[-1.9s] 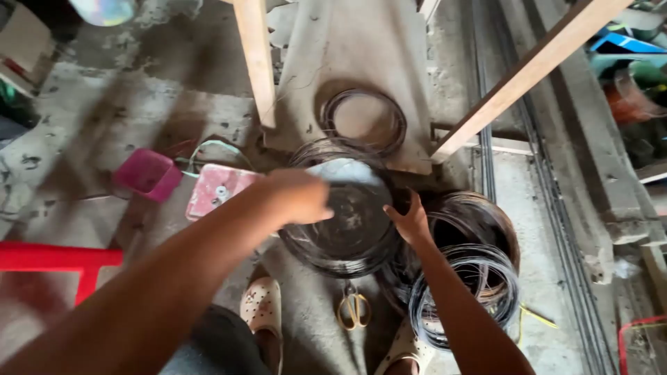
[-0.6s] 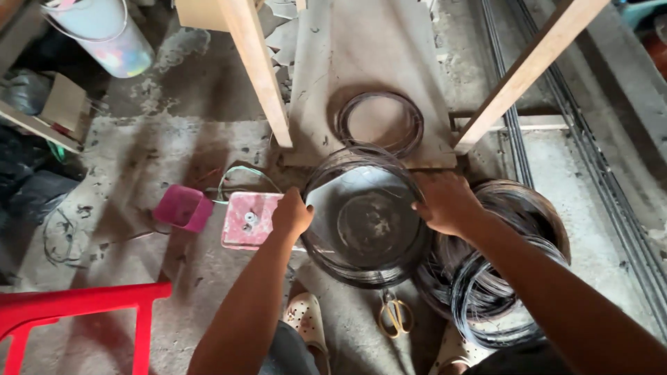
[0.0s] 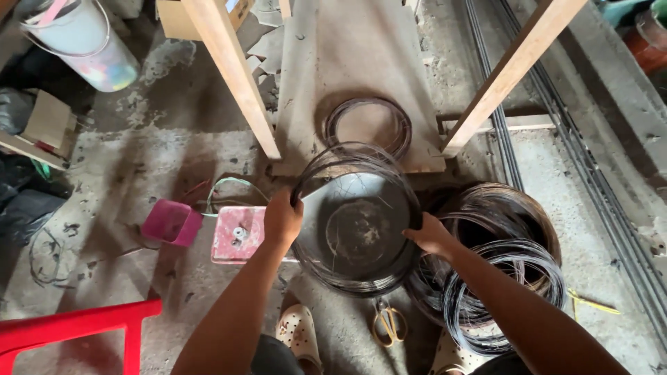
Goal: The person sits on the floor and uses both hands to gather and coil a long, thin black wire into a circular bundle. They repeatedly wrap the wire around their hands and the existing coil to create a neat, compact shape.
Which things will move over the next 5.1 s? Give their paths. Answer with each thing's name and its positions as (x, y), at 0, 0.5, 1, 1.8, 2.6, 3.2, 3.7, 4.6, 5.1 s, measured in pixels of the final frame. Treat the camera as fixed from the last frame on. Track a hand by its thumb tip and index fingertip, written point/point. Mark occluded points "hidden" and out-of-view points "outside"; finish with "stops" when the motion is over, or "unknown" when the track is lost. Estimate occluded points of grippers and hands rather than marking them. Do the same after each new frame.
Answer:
large coil of thin black wire: (356, 221) (370, 212) (396, 222) (400, 181) (383, 229) (361, 236) (371, 209) (349, 203) (362, 205)
left hand: (298, 197)/(293, 197) (328, 182)/(325, 190) (351, 183)/(368, 191) (375, 152)/(374, 159) (390, 234)/(383, 227) (374, 250)/(365, 240) (326, 209)/(318, 195) (290, 170)/(298, 180) (327, 191)/(321, 188)
right hand: (400, 231)/(416, 219) (418, 232)/(424, 225) (445, 235)/(445, 235) (440, 236)/(459, 203) (488, 146)/(364, 165) (461, 139)/(469, 127) (546, 120)/(548, 110) (490, 165)/(485, 155) (437, 266)/(412, 102)

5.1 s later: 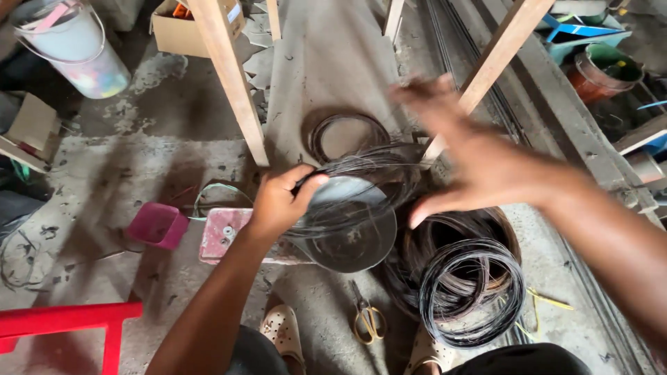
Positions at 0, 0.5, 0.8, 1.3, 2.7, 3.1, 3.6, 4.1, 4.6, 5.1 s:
large coil of thin black wire: (352, 191) (353, 197) (359, 195) (366, 176) (357, 191) (370, 195) (376, 219) (386, 221) (379, 205) (358, 192)
left hand: (323, 177)/(317, 177) (361, 217)/(335, 180) (339, 183)/(341, 175) (321, 172)/(324, 168) (291, 163)/(290, 173) (312, 173)/(308, 174) (316, 213)/(325, 208) (336, 205)/(334, 214) (313, 167)/(303, 191) (282, 145)/(276, 175)
right hand: (416, 223)/(396, 93) (346, 202)/(343, 127) (368, 188)/(348, 126) (407, 151)/(401, 83) (476, 206)/(443, 148) (412, 177)/(400, 181) (424, 180)/(411, 205) (434, 192)/(432, 194) (441, 206)/(436, 207) (427, 198)/(420, 190)

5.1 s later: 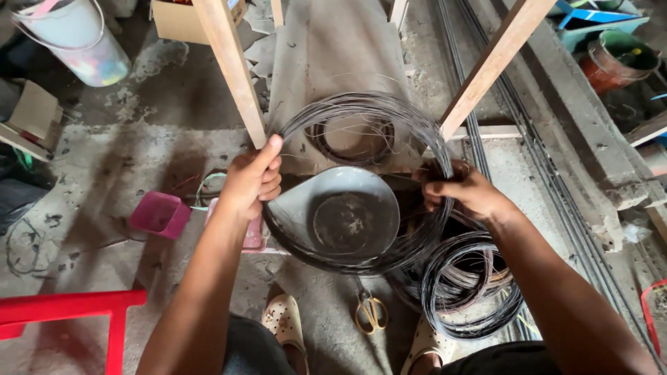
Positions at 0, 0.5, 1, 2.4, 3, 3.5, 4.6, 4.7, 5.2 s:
large coil of thin black wire: (357, 184) (352, 178) (359, 154) (365, 160) (386, 192) (411, 196) (429, 255) (428, 258) (435, 261)
left hand: (279, 136)/(273, 166) (275, 131)/(269, 161) (316, 153)/(301, 177) (284, 139)/(276, 161) (250, 182)/(349, 191) (254, 223)/(374, 188) (369, 247)/(399, 296) (340, 226)/(432, 260) (406, 274)/(398, 299)
right hand: (429, 192)/(422, 184) (422, 180)/(414, 162) (416, 232)/(493, 96) (442, 165)/(438, 171) (469, 176)/(465, 181) (492, 170)/(488, 177) (478, 200)/(472, 197) (484, 202)/(470, 198) (470, 212)/(459, 188)

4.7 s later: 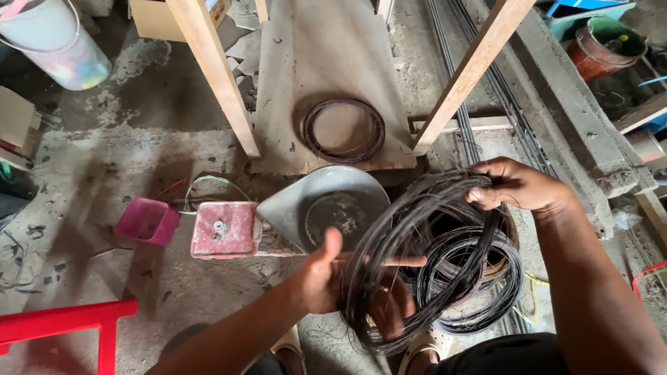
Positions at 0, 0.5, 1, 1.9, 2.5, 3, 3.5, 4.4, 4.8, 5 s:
large coil of thin black wire: (422, 260) (429, 263) (412, 236) (384, 204) (363, 188) (366, 189) (345, 129) (350, 153) (356, 153) (366, 153)
left hand: (330, 233)/(426, 264) (400, 280)/(393, 305) (382, 239)/(347, 271) (352, 240)/(324, 268) (290, 174)/(269, 206) (281, 173)/(266, 187) (248, 145)/(226, 180) (261, 148)/(243, 175) (280, 159)/(260, 185) (296, 166)/(288, 176)
right hand: (478, 199)/(463, 196) (464, 210)/(452, 186) (443, 199)/(436, 156) (414, 169)/(441, 137) (435, 165)/(451, 185) (452, 167)/(461, 176) (414, 192)/(420, 180) (455, 150)/(444, 173) (442, 166)/(446, 171) (454, 154)/(453, 175)

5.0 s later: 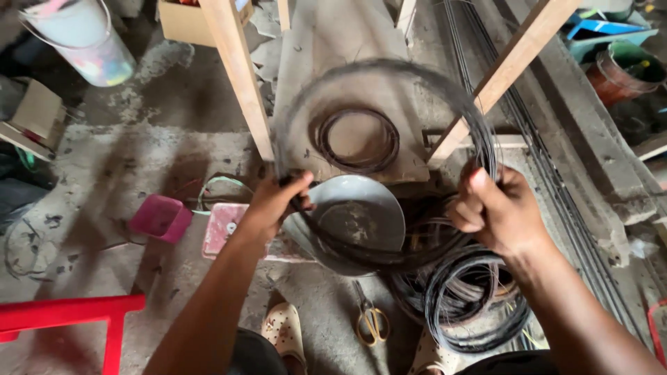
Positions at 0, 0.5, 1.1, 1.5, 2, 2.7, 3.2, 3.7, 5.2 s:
large coil of thin black wire: (386, 165) (385, 183) (391, 176) (379, 202) (386, 218) (425, 242) (419, 259) (420, 252) (431, 262)
left hand: (314, 173)/(305, 182) (364, 208)/(360, 199) (407, 221)/(402, 222) (427, 266)/(402, 264) (367, 190)/(354, 191) (380, 233)/(398, 206) (390, 280)/(409, 272) (414, 266)/(425, 266) (423, 271)/(419, 219)
right hand: (475, 171)/(472, 192) (452, 206)/(452, 226) (440, 203)/(441, 225) (420, 204)/(419, 200) (417, 223)/(428, 231) (463, 248)/(455, 233) (465, 239)/(458, 223) (452, 235)/(455, 187) (434, 257)/(441, 237)

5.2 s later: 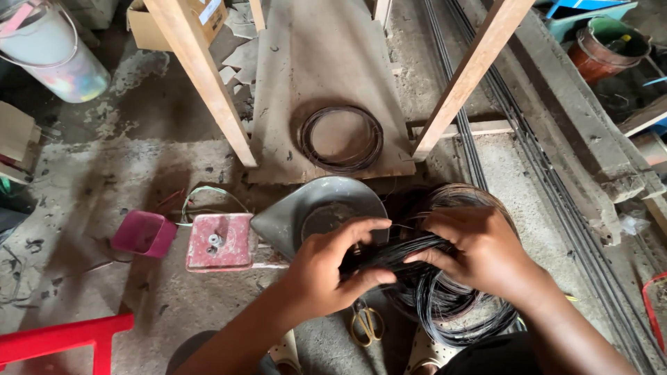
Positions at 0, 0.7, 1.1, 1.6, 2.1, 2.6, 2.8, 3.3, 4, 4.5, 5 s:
large coil of thin black wire: (401, 266) (404, 270) (411, 271) (408, 278) (406, 274) (380, 254) (371, 241) (370, 241) (377, 254) (392, 230) (363, 230)
left hand: (391, 278)/(386, 222) (362, 266)/(383, 244) (408, 300)/(416, 297) (397, 285)/(380, 299) (396, 272)/(379, 294) (352, 258)/(335, 268) (325, 252)/(298, 252) (321, 228)/(300, 241) (391, 250)/(363, 247) (367, 222)/(352, 240) (324, 205)/(308, 229)
right hand: (406, 260)/(413, 238) (417, 281)/(425, 251) (417, 280)/(420, 244) (424, 278)/(434, 252) (422, 276)/(422, 237) (416, 241)/(415, 222) (426, 230)/(432, 221) (412, 236)/(430, 227) (390, 225)/(392, 219) (418, 194)/(427, 170) (415, 204)/(415, 195)

